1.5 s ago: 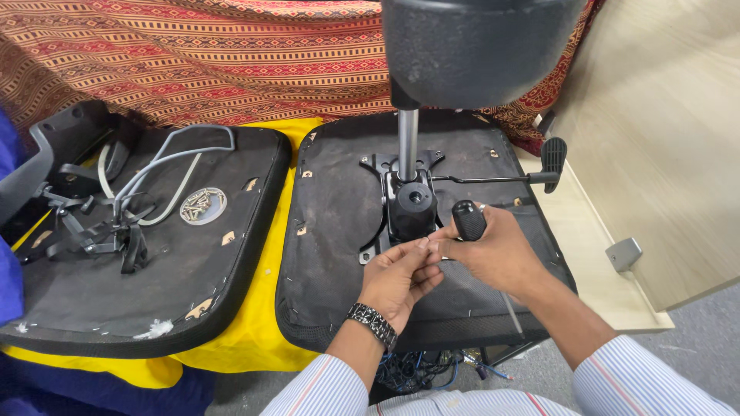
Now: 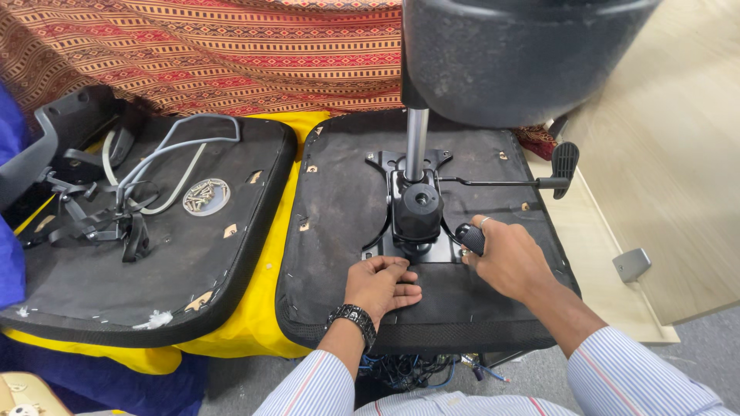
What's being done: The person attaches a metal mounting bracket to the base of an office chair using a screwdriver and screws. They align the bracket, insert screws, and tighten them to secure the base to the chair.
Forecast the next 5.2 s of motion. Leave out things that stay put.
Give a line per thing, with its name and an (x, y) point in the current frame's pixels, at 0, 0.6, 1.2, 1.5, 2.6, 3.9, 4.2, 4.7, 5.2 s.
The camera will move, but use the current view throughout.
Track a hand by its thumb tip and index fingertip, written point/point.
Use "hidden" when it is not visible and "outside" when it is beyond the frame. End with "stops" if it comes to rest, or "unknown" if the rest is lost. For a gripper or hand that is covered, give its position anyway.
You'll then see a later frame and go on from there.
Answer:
black-handled screwdriver: (471, 238) (509, 218) hidden hidden (493, 163) (494, 168) (496, 177) (496, 184) (493, 187)
left hand: (404, 261)/(408, 265) (412, 266)/(414, 267) (474, 253)/(459, 250) (477, 246)/(471, 240) (474, 251)/(462, 245) stops
right hand: (467, 257)/(475, 240) (469, 225)/(510, 214) (555, 188)/(560, 176) (540, 186)/(546, 166) (478, 165)/(500, 109) (485, 183)/(503, 125) (487, 187)/(510, 132) (486, 190)/(510, 141) (484, 193)/(508, 145)

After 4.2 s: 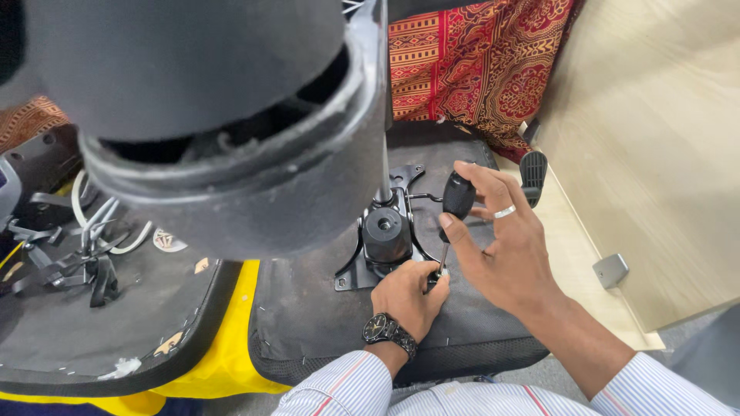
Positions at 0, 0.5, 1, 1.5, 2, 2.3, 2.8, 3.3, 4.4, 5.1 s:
black-handled screwdriver: (454, 209) (454, 218) stops
right hand: (447, 219)/(463, 163) (446, 223)/(463, 173) (444, 226)/(462, 178) (443, 233)/(465, 185) (448, 225)/(463, 176) (443, 223)/(457, 177) (446, 223)/(465, 178) (440, 228)/(460, 179) (443, 223)/(471, 181) (445, 223)/(469, 181)

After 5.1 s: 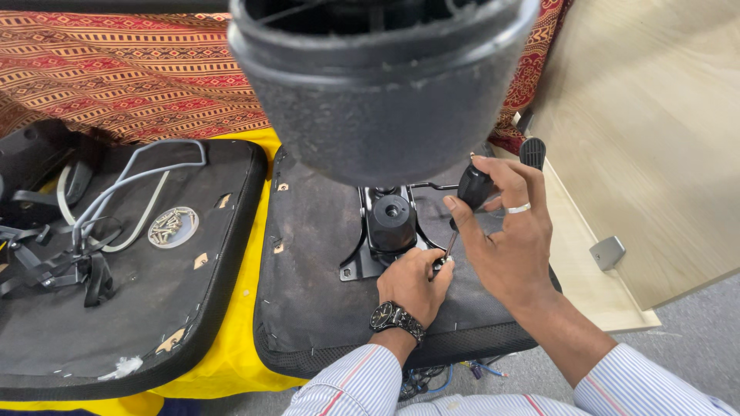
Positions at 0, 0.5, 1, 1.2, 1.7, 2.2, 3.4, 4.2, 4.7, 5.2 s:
black-handled screwdriver: (467, 200) (470, 196) (468, 196) (468, 197) (470, 193) (471, 190) (471, 193) (460, 187) (463, 190) (466, 188)
black star-shaped chair base with casters: (382, 75) (382, 75) (382, 75) (382, 75) (353, 64) (230, 54) outside stops
left hand: (452, 266)/(443, 256) (451, 266)/(442, 256) (437, 249)/(428, 256) (392, 155)/(373, 147) (418, 100)/(395, 87) (404, 81)/(361, 68) (395, 133)/(353, 110) (448, 261)/(438, 248) (450, 265)/(439, 255) (446, 268)/(441, 257)
right hand: (457, 203)/(482, 159) (459, 201)/(483, 153) (454, 202)/(482, 153) (456, 202)/(483, 152) (458, 198)/(483, 148) (458, 195)/(485, 145) (461, 201)/(488, 151) (451, 196)/(472, 144) (458, 203)/(475, 148) (459, 201)/(479, 148)

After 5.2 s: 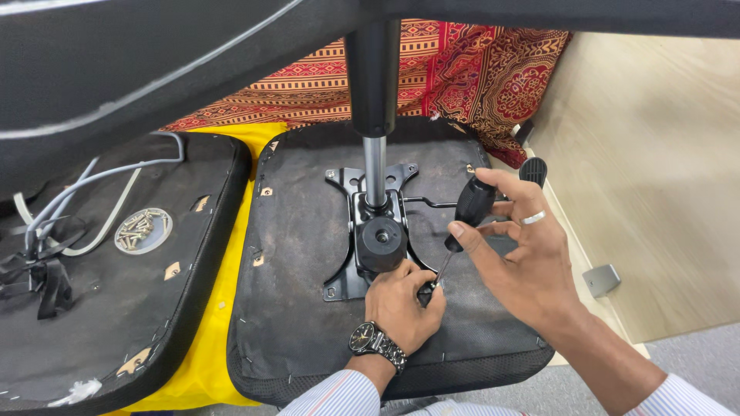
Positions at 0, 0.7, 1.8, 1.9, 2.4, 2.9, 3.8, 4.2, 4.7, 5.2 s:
black-handled screwdriver: (467, 215) (459, 215) (473, 226) (477, 225) (474, 225) (467, 227) (477, 230) (471, 232) (471, 237) (463, 241)
right hand: (458, 228)/(483, 172) (454, 226)/(470, 173) (463, 233)/(488, 182) (465, 234)/(493, 180) (464, 237)/(490, 184) (455, 235)/(480, 185) (463, 236)/(497, 192) (462, 237)/(489, 194) (457, 246)/(488, 200) (457, 253)/(478, 208)

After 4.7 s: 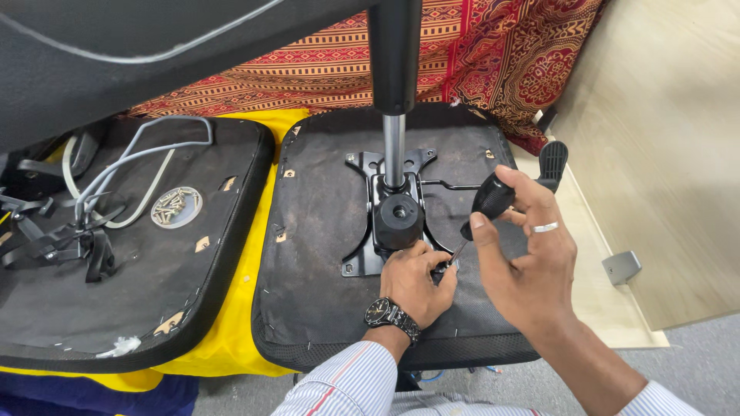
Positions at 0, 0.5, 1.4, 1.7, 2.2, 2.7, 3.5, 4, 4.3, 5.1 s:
black-handled screwdriver: (486, 207) (478, 210) (476, 213) (484, 211) (479, 200) (479, 205) (478, 209) (468, 200) stops
right hand: (472, 215)/(504, 169) (471, 222)/(494, 176) (469, 224)/(489, 175) (472, 220)/(505, 174) (469, 210)/(499, 165) (473, 214)/(505, 165) (466, 216)/(502, 174) (460, 208)/(487, 160) (457, 206)/(484, 162) (463, 207)/(490, 163)

